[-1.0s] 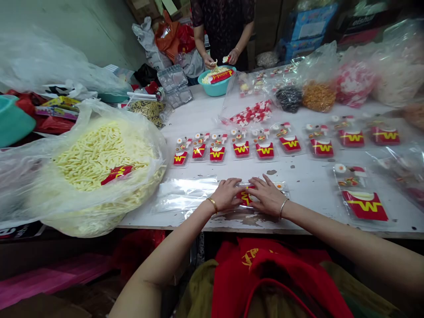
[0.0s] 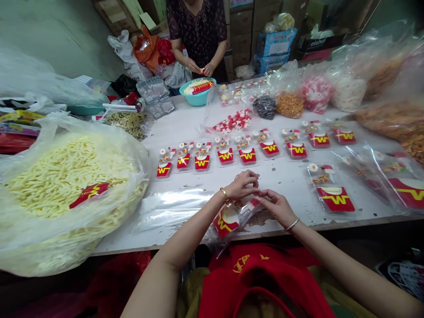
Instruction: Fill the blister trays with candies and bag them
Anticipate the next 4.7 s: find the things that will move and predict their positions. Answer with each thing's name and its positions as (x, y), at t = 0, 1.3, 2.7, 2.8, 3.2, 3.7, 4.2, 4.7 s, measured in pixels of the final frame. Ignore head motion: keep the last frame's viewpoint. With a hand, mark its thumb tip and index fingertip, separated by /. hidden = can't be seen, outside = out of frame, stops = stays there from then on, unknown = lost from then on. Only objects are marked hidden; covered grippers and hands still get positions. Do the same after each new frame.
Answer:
candy blister tray with red fries carton: (233, 217) (411, 173) (338, 183) stops
clear plastic sleeve: (232, 221) (409, 171) (338, 182) stops
candy blister tray with red fries carton: (331, 188) (332, 183) (249, 211) (249, 211) (249, 215) (252, 210) (256, 204) (255, 205)
clear plastic sleeve: hidden hidden (187, 199) (187, 200) (190, 200) (188, 207) (222, 206) (247, 206)
left hand: (260, 191)/(257, 190) (330, 207)/(330, 207) (227, 212)/(226, 210) (230, 216)/(227, 204) (220, 218)/(223, 207) (228, 224)/(227, 229) (241, 211)/(243, 200) (237, 206)/(238, 204)
right hand: (259, 197)/(257, 196) outside (245, 232)/(229, 201) (243, 233)/(229, 202) (242, 234)/(230, 205) (237, 224)/(231, 197) (250, 212)/(246, 199) (272, 207)/(280, 189)

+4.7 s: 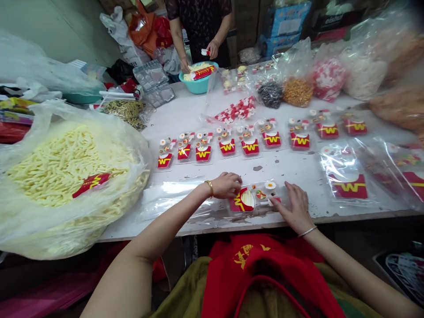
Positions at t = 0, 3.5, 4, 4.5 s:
left hand: (236, 198)/(238, 196) outside unknown
right hand: (272, 199)/(281, 181) outside unknown

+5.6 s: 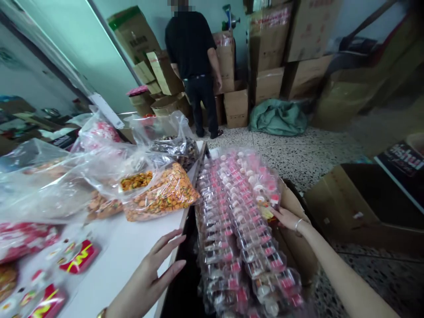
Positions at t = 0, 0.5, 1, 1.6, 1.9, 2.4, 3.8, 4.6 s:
candy blister tray with red fries carton: (73, 254) (73, 254) (104, 308) outside hidden hidden outside hidden
left hand: (181, 267)/(187, 240) outside outside unknown

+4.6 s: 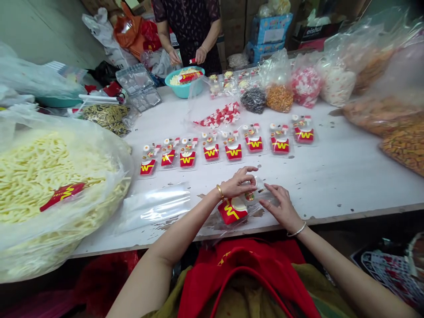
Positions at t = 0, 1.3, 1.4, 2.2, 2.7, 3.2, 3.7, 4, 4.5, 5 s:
candy blister tray with red fries carton: (238, 205) (257, 201) (265, 192) (276, 180) (283, 173) (298, 188) (296, 195) (292, 197) (286, 193) (285, 198)
clear plastic sleeve: (233, 210) (256, 203) (265, 192) (277, 180) (284, 173) (299, 188) (297, 195) (292, 196) (289, 189) (287, 197)
small red and white candy: hidden hidden hidden (218, 110) (237, 125) (247, 157) (257, 167) (258, 170) (261, 171) (265, 183)
left hand: (257, 190)/(254, 190) (253, 155)/(249, 161) (245, 151)/(244, 158) (227, 108)/(224, 111) (230, 125)/(225, 129) (247, 150)/(242, 150) (257, 167)/(262, 170) (260, 171)/(259, 171) (260, 167)/(255, 168) (264, 181)/(251, 180)
right hand: (261, 201)/(263, 185) (271, 164)/(273, 160) (271, 172)/(270, 166) unknown

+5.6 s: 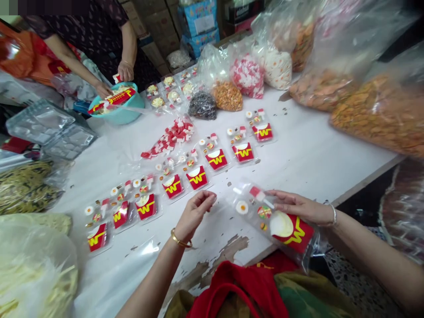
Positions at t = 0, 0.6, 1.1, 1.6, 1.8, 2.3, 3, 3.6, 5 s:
candy blister tray with red fries carton: (276, 221) (278, 211) (284, 203) (324, 160) stops
clear plastic sleeve: (278, 223) (278, 213) (283, 204) (322, 162) stops
small red and white candy: (257, 193) (265, 178) (278, 172) (324, 138) hidden hidden hidden hidden hidden
candy blister tray with red fries carton: (260, 126) (260, 126) (260, 126) (268, 138) (270, 174) (232, 237) (208, 267) (208, 274) (220, 253)
clear plastic sleeve: hidden hidden hidden hidden hidden outside outside outside (188, 306)
left hand: (217, 197)/(218, 199) (252, 174)/(252, 178) (263, 157)/(261, 157) (282, 155)/(280, 154) (277, 198)/(275, 198) (168, 264)/(167, 262) (177, 269)/(183, 269) (187, 273)/(187, 257) (210, 254)/(212, 242)
right hand: (278, 205)/(263, 192) (283, 195)/(268, 180) (293, 185)/(278, 172) (329, 147)/(332, 133) (302, 182)/(289, 160) (238, 263)/(214, 231) (216, 292)/(190, 252) (214, 295)/(193, 250) (241, 237)/(246, 208)

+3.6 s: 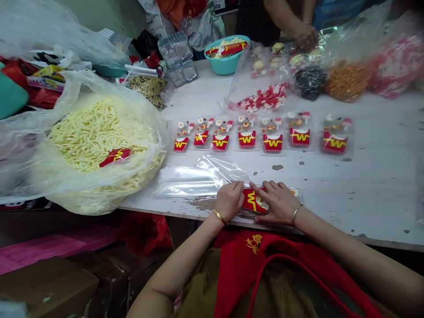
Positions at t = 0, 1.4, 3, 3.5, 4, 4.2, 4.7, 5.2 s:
candy blister tray with red fries carton: (268, 200) (294, 189) outside outside (405, 188) stops
clear plastic sleeve: (207, 177) (286, 189) outside outside (404, 188) stops
candy blister tray with red fries carton: (335, 136) (335, 136) (331, 137) (292, 191) (274, 192) (273, 193) (278, 200) (278, 201)
clear plastic sleeve: hidden hidden hidden (192, 180) (190, 182) (191, 182) (212, 175) (224, 175)
left hand: (240, 194)/(245, 185) (264, 194)/(270, 188) (345, 156)/(342, 153) (255, 194)/(254, 185) (220, 182)/(215, 180) (219, 181)/(216, 182) (253, 189)/(250, 191) (245, 192)/(247, 187)
right hand: (256, 219)/(251, 183) (299, 199)/(318, 180) outside (289, 211)/(276, 180) (266, 213)/(257, 177) (264, 215)/(254, 179) (270, 221)/(258, 183) (265, 219)/(260, 183)

